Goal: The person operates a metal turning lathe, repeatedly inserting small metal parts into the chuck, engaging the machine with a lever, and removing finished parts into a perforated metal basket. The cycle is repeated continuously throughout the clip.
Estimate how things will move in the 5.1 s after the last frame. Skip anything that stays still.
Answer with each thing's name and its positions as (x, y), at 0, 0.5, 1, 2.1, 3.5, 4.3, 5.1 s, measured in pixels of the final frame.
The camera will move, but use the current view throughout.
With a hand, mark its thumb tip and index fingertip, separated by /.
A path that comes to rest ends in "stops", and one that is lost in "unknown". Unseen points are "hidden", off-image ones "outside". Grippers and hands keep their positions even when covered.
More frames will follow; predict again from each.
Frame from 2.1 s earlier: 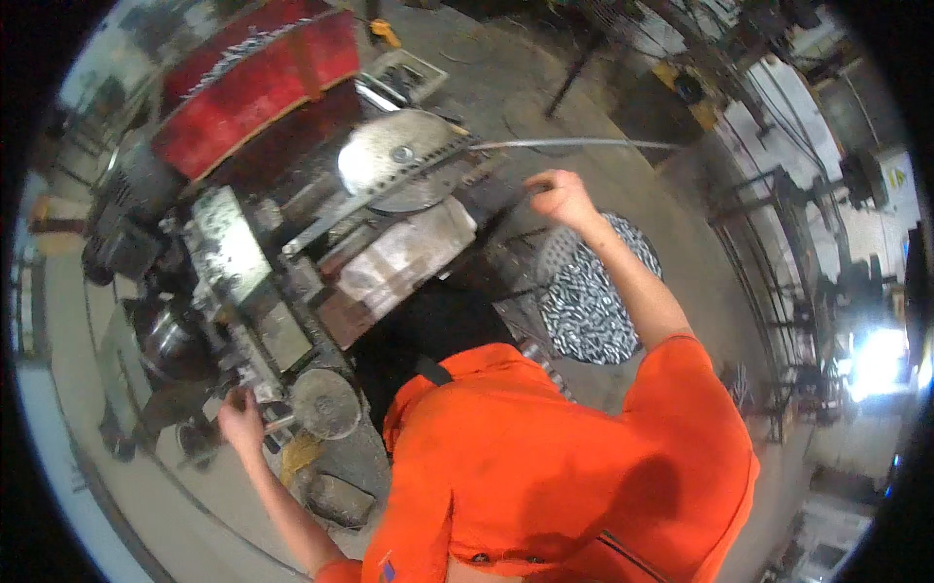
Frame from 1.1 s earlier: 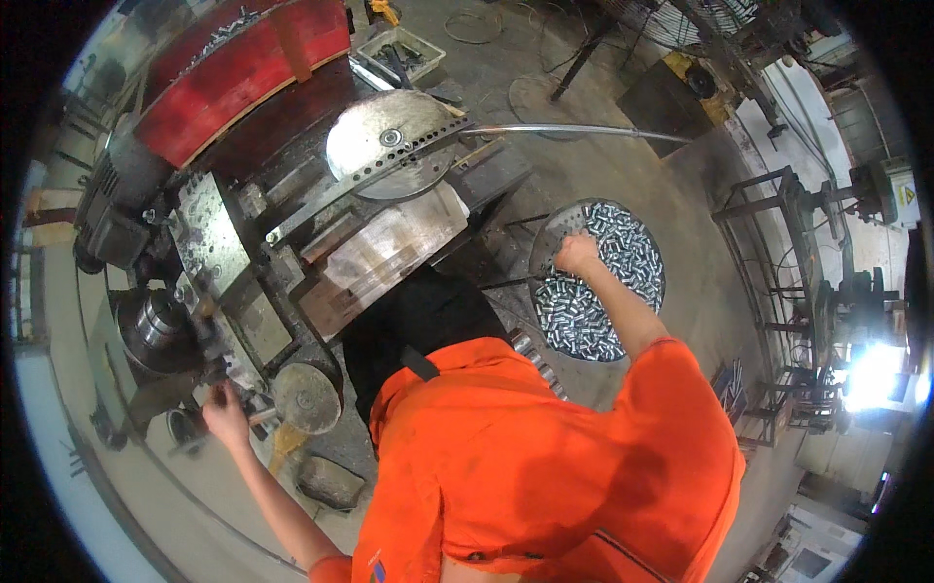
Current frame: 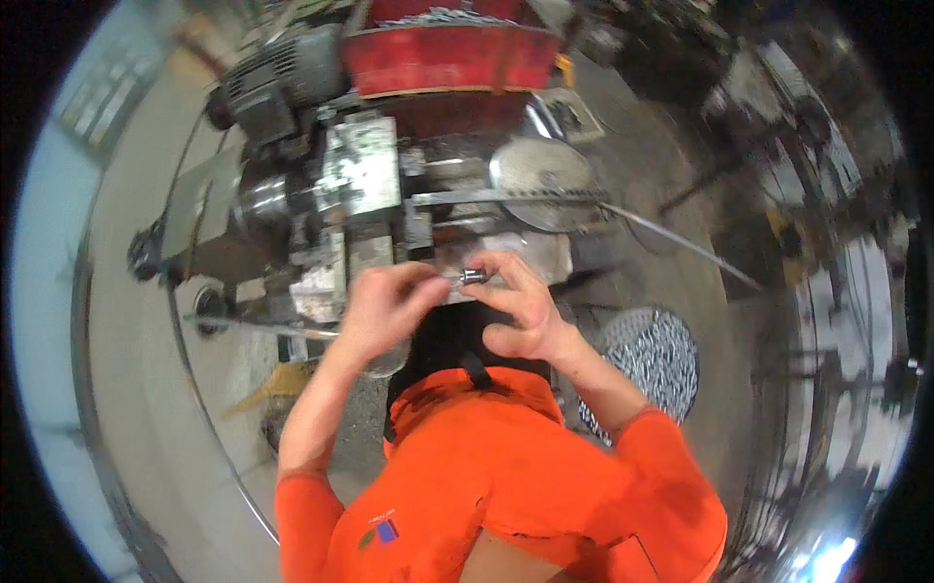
long curved steel clamping lever: (201, 408) (201, 408) (201, 408) (177, 414) (176, 397) stops
long steel feed lever: (682, 242) (682, 242) (682, 242) hidden (667, 263) (604, 321) (685, 243)
small shiny metal part: (473, 275) (411, 277) (316, 256) (318, 188) (309, 191) stops
left hand: (435, 280)/(426, 275) (415, 281)/(413, 290) (282, 279)/(309, 296) (184, 453)/(178, 448) (217, 319)/(230, 325) (226, 318)/(229, 319) (281, 343)/(268, 345)
right hand: (497, 325)/(475, 291) (446, 312)/(416, 296) (358, 273)/(337, 261) (329, 200)/(323, 196) (675, 286)/(682, 278) (608, 365)/(605, 351) (679, 250)/(692, 228)

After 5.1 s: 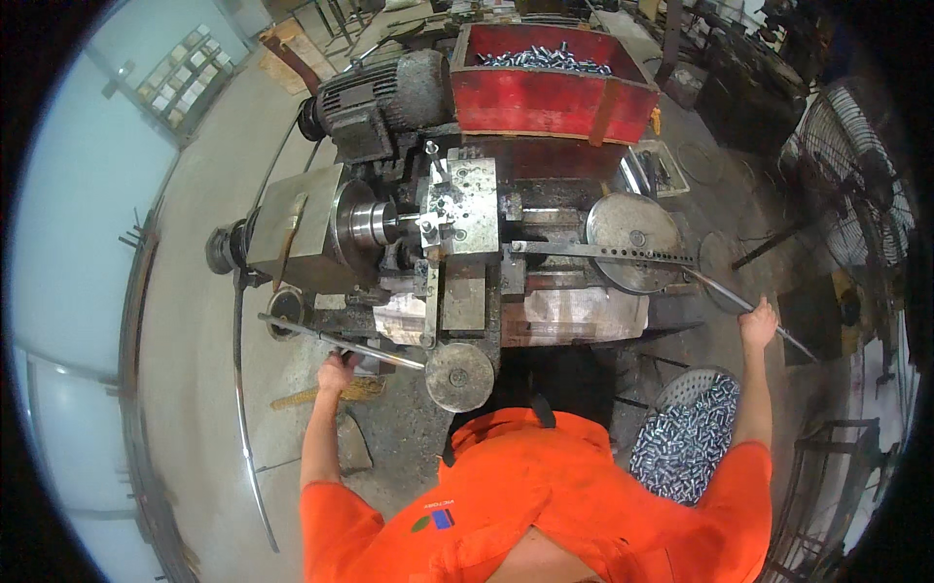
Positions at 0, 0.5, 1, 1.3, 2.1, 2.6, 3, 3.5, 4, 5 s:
long curved steel clamping lever: (238, 382) (238, 382) (238, 382) (238, 382) (248, 410) (269, 406) (246, 321) stops
small shiny metal part: (407, 220) (407, 220) (407, 220) (407, 220) (403, 221) (444, 180) hidden hidden hidden hidden
left hand: (349, 355)/(334, 355) (365, 364)/(351, 361) (363, 369)/(351, 373) (262, 359)/(260, 363) (250, 414)/(248, 427) (286, 431)/(276, 438) (330, 356)/(315, 342) (374, 318)/(370, 320) (372, 317)/(368, 318) (487, 311)/(482, 305)
right hand: (746, 315)/(761, 293) (748, 313)/(758, 301) (703, 319)/(721, 286) (595, 227)/(572, 193) (414, 231)/(412, 225) (454, 189)/(454, 178) (537, 225)/(515, 191) (712, 396)/(717, 386) (689, 396)/(692, 394) (597, 359)/(586, 328)

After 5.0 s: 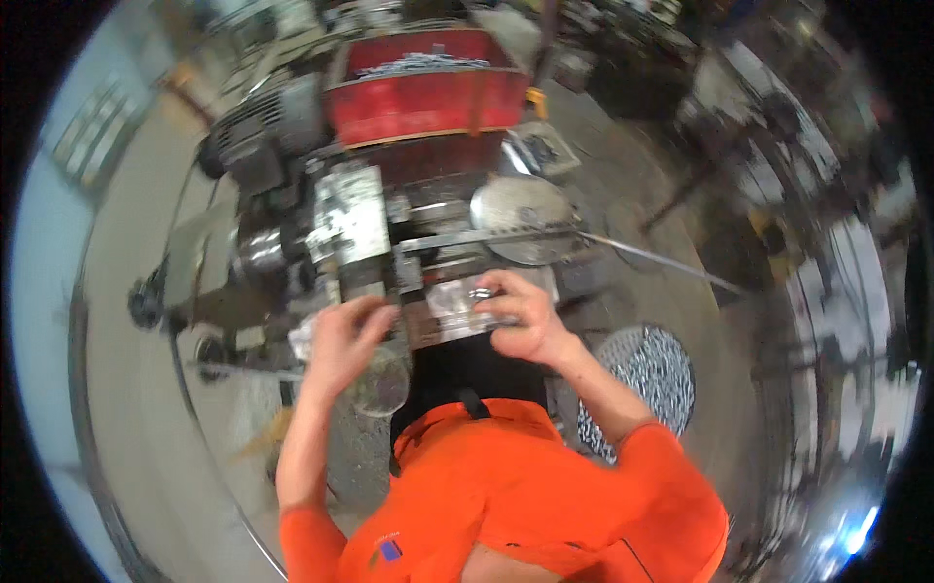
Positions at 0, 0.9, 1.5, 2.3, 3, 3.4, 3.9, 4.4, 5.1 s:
long curved steel clamping lever: (207, 437) (207, 437) (212, 462) (167, 448) (181, 451) stops
long steel feed lever: (664, 261) (664, 261) (664, 261) (664, 261) (660, 261) (644, 287) (588, 346) (628, 312) (655, 268)
small shiny metal part: (480, 294) (329, 284) (307, 242) (317, 233) (301, 247) stops
left hand: (381, 313)/(378, 309) (299, 315)/(298, 307) (248, 502)/(242, 502) (182, 467)/(174, 461) (276, 404)/(271, 393) (221, 365)/(229, 371) (222, 367)/(226, 368) (224, 372)/(234, 381) (296, 391)/(287, 399)
right hand: (502, 335)/(483, 308) (352, 314)/(334, 299) (307, 258)/(304, 253) (321, 261)/(307, 249) (607, 247)/(601, 218) (657, 311)/(666, 305) (594, 390)/(584, 382) (644, 338)/(649, 327) (595, 345)/(602, 316)

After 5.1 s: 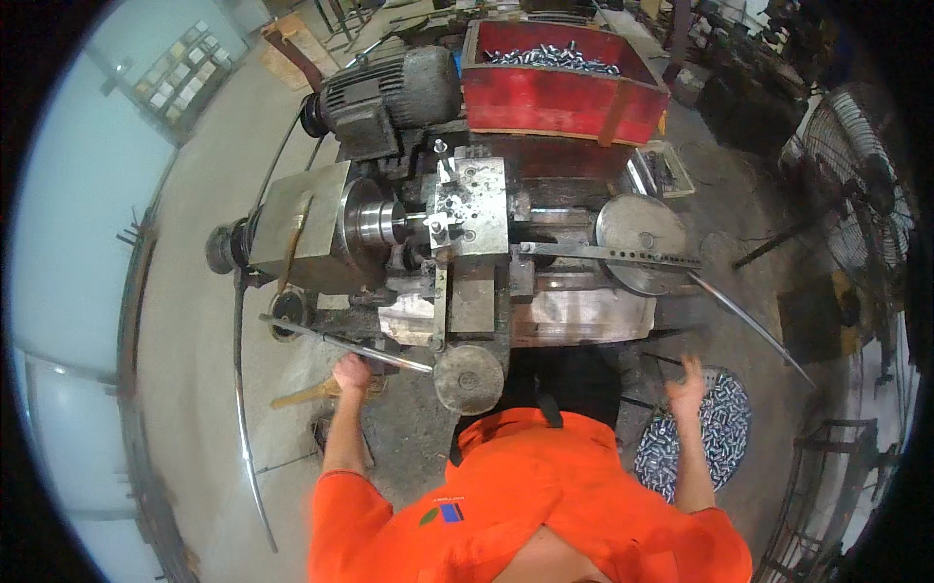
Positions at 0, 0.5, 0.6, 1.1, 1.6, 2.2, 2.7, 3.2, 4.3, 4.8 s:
long curved steel clamping lever: (238, 382) (238, 382) (238, 382) (237, 407) (225, 393) (260, 397) (280, 362) stops
small shiny metal part: (414, 220) (414, 220) (414, 220) (422, 217) (417, 218) (455, 173) hidden hidden hidden hidden
small shiny metal part: hidden hidden hidden hidden hidden hidden hidden hidden (666, 356) (538, 336)
left hand: (368, 356)/(356, 361) (371, 362)/(357, 361) (370, 371)/(360, 372) (243, 419)/(226, 412) (235, 414)/(232, 421) (288, 425)/(277, 430) (368, 335)/(359, 318) (375, 315)/(370, 314) (410, 307)/(412, 301) (533, 336)/(532, 309)
right hand: (673, 382)/(687, 355) (643, 315)/(641, 290) (602, 281)/(594, 253) (424, 241)/(426, 234) (419, 243)/(420, 233) (460, 182)/(460, 169) (597, 294)/(586, 263) (699, 407)/(702, 404) (657, 390)/(660, 362) (556, 391)/(545, 359)

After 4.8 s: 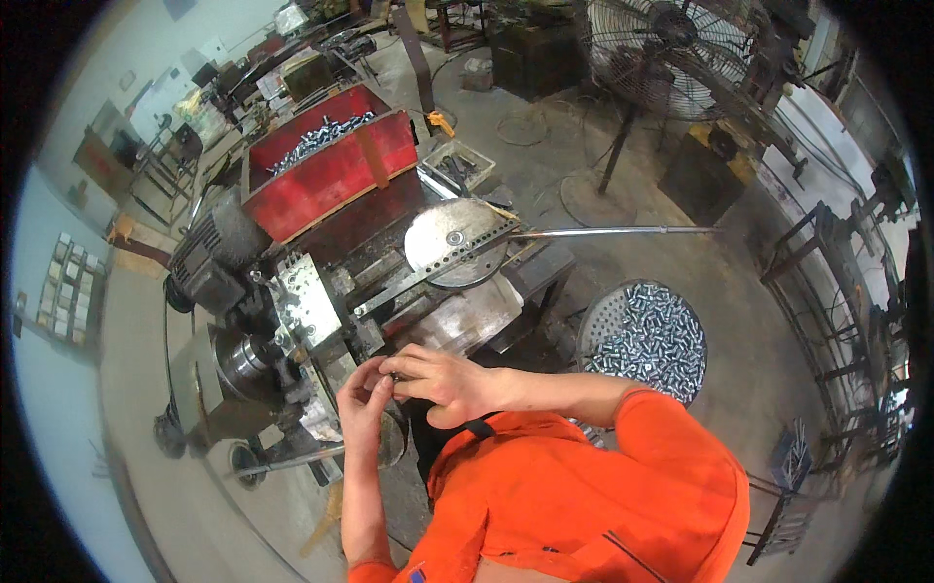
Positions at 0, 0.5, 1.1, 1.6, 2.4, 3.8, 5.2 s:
long curved steel clamping lever: (241, 513) (241, 513) (241, 513) (261, 542) (234, 554) (243, 543) (243, 543)
long steel feed lever: (616, 230) (616, 230) (616, 230) (616, 230) hidden (582, 331) (617, 244)
small shiny metal part: (391, 376) (386, 373) (303, 347) (278, 335) (280, 332) hidden (278, 338)
left hand: (388, 378)/(381, 357) (372, 378)/(371, 350) (261, 501)/(243, 488) (309, 555)/(297, 560) (251, 566)/(247, 565) (260, 464)/(258, 462) (334, 465)/(322, 471)
right hand: (432, 409)/(401, 391) (421, 399)/(392, 391) (328, 359)/(316, 356) (292, 344)/(288, 341) (293, 346)/(286, 342) (620, 362)/(607, 351) (621, 267)/(629, 226)

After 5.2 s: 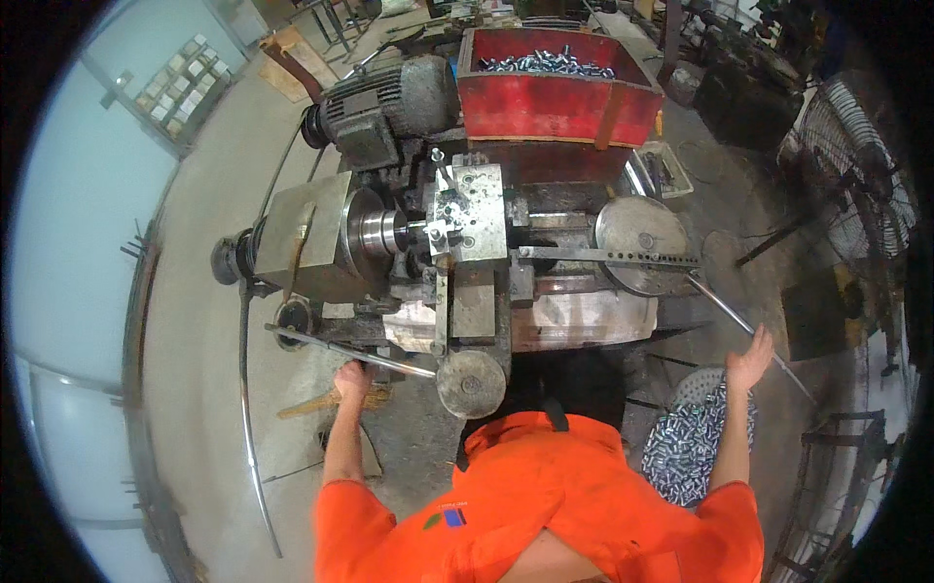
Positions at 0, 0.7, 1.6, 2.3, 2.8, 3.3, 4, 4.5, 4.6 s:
long curved steel clamping lever: (244, 396) (244, 396) (245, 410) (280, 404) (255, 337) stops
small shiny metal part: (416, 229) (416, 229) (415, 224) (462, 125) hidden hidden hidden hidden hidden
left hand: (376, 366)/(359, 364) (376, 384)/(370, 381) (250, 421)/(247, 425) (297, 429)/(286, 434) (322, 381)/(308, 364) (372, 322)/(367, 325) stops
right hand: (736, 352)/(764, 324) (669, 276)/(668, 242) (417, 246)/(417, 236) (472, 164)/(472, 146) (644, 244)/(636, 215) (696, 410)/(698, 403) (686, 415)/(689, 413) stops

